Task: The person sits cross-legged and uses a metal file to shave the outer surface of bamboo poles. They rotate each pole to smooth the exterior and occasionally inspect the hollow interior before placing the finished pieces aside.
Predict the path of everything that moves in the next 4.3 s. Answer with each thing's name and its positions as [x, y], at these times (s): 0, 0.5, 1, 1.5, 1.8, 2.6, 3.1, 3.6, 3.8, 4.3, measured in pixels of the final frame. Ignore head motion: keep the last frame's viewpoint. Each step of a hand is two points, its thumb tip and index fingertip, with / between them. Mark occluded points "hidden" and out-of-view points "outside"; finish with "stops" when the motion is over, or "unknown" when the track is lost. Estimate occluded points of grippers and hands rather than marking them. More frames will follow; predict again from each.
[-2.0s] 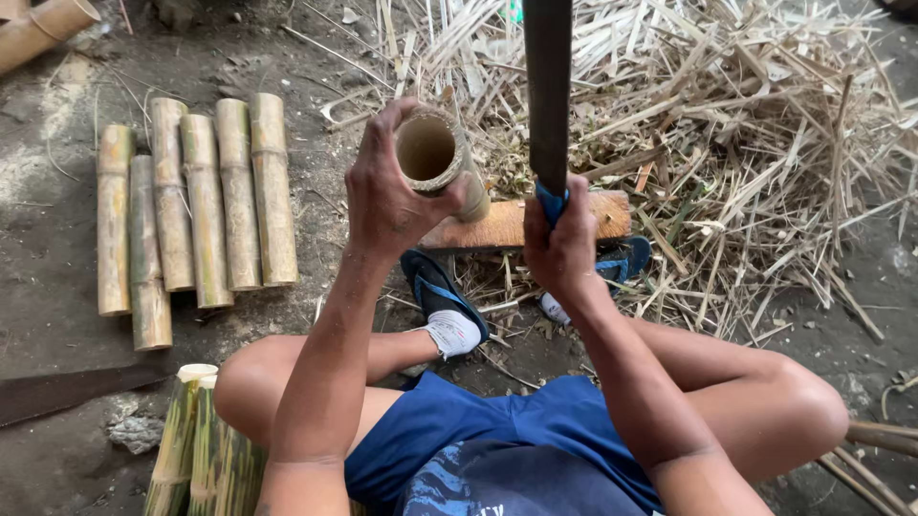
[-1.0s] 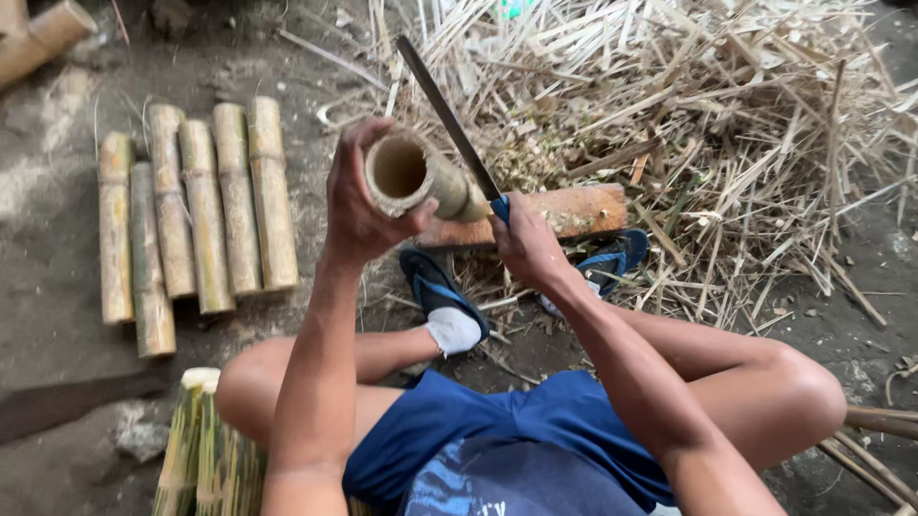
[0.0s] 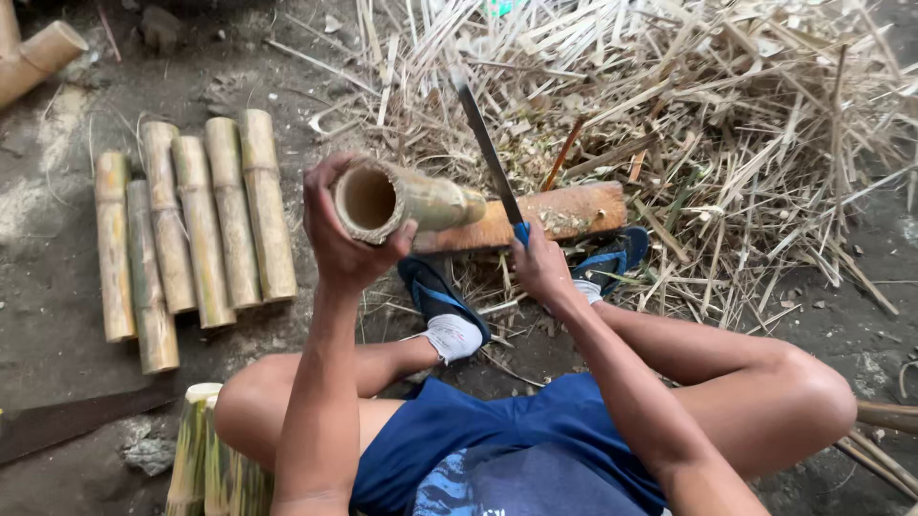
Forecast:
hollow bamboo tube: [416, 202] [433, 192] [431, 190] [367, 188] [408, 191] [424, 191] [402, 210] [401, 207] [388, 204] [405, 214]
machete with blue handle: [491, 158] [440, 107] [453, 132] [515, 210] [504, 198] [464, 163] [428, 217] [504, 216] [486, 202] [464, 209]
left hand: [411, 218]/[346, 156] [435, 203]/[371, 144] [434, 202]/[371, 147] [401, 202]/[377, 180] [380, 196]/[374, 181] [445, 198]/[366, 152] [380, 235]/[301, 192] [369, 230]/[298, 186] [358, 216]/[277, 175] [367, 254]/[314, 182]
right hand: [517, 243]/[528, 229] [491, 213]/[503, 198] [500, 235]/[511, 228] [521, 263]/[535, 261] [510, 261]/[524, 248] [502, 254]/[513, 233] [469, 269]/[476, 242] [517, 262]/[526, 255] [506, 271]/[517, 262] [481, 260]/[491, 241]

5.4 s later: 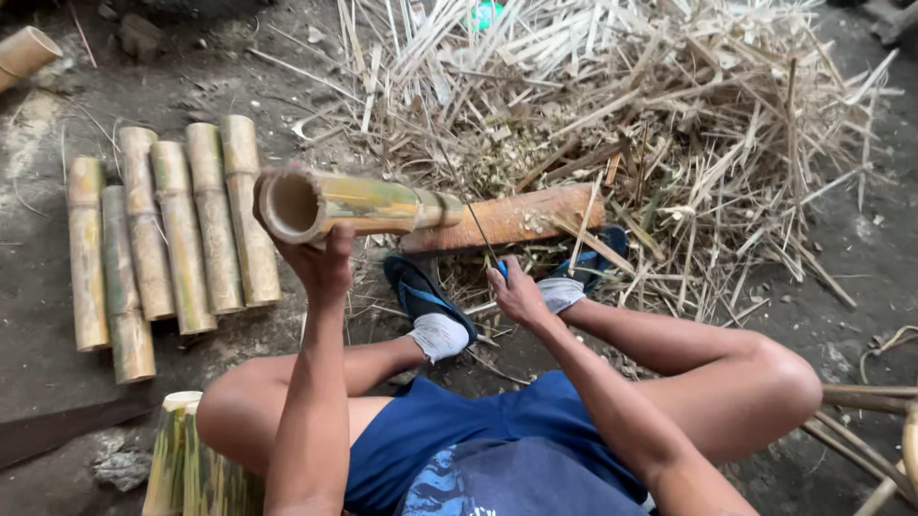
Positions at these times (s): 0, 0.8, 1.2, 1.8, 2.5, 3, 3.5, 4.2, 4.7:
hollow bamboo tube: [366, 205] [395, 219] [393, 220] [378, 218] [386, 215] [381, 212] [405, 210] [398, 218] [386, 215]
machete with blue handle: [475, 218] [413, 217] [412, 220] [431, 186] [414, 211] [493, 219] [443, 182] [456, 185] [444, 196]
left hand: [347, 225]/[267, 181] [385, 254]/[312, 195] [393, 238]/[314, 193] [372, 233]/[291, 197] [373, 230]/[292, 204] [353, 225]/[282, 175] [401, 240]/[319, 179] [399, 244]/[326, 196] [374, 227]/[289, 201]
right hand: [490, 271]/[501, 268] [458, 273]/[470, 272] [455, 284]/[460, 278] [462, 259]/[464, 268] [461, 277]/[466, 273] [508, 257]/[517, 272] [484, 262]/[485, 270] [483, 250]/[482, 271] [468, 250]/[473, 264]

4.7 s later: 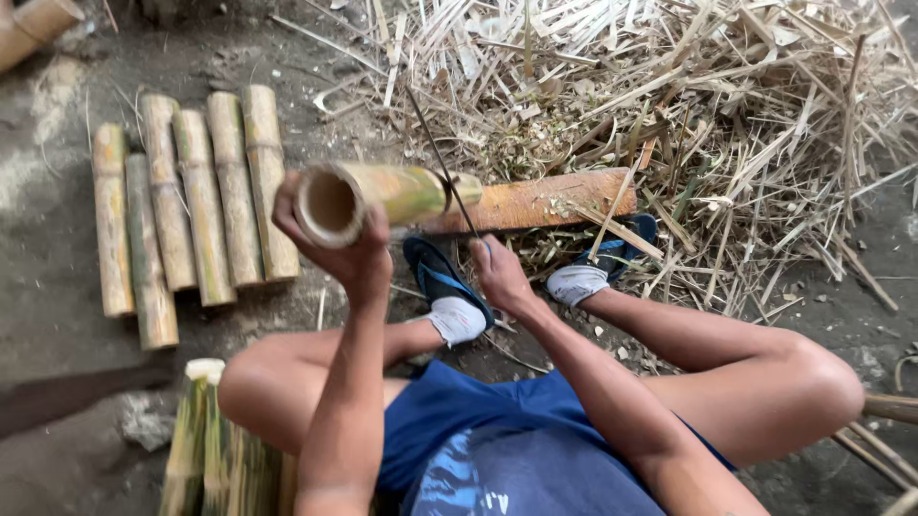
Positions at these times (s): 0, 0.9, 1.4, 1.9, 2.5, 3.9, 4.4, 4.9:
hollow bamboo tube: [390, 196] [415, 194] [408, 190] [393, 180] [378, 180] [402, 190] [395, 180] [407, 184]
machete with blue handle: [448, 178] [423, 143] [441, 185] [437, 186] [497, 211] [447, 189] [474, 182] [470, 171]
left hand: [378, 209]/[290, 182] [414, 225]/[341, 163] [407, 218]/[330, 165] [370, 208]/[300, 163] [331, 193]/[256, 150] [386, 217]/[305, 181] [383, 202]/[293, 145] [404, 211]/[320, 154]
right hand: [473, 233]/[478, 247] [484, 253]/[482, 258] [481, 254]/[484, 265] [471, 239]/[474, 242] [514, 259]/[517, 283] [477, 245]/[482, 252] [497, 238]/[501, 255] [495, 218]/[498, 250]

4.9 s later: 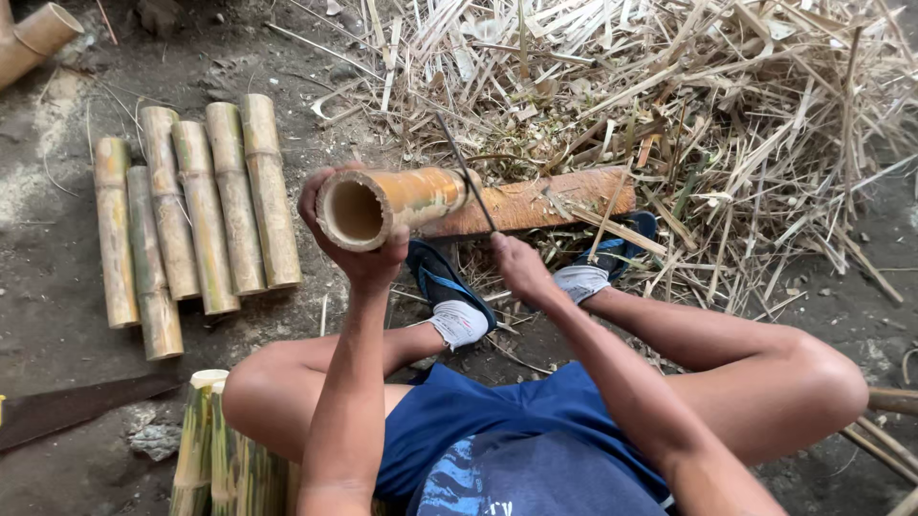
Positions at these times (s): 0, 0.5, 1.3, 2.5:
hollow bamboo tube: [404, 199] [394, 191] [404, 195] [386, 198]
machete with blue handle: [469, 181] [447, 163] [415, 201] [503, 217]
left hand: [401, 227]/[317, 170] [395, 209]/[303, 177] [404, 215]/[309, 173] [351, 206]/[259, 176]
right hand: [494, 227]/[498, 259] [484, 231]/[483, 247] [470, 265]/[476, 270] [521, 259]/[524, 285]

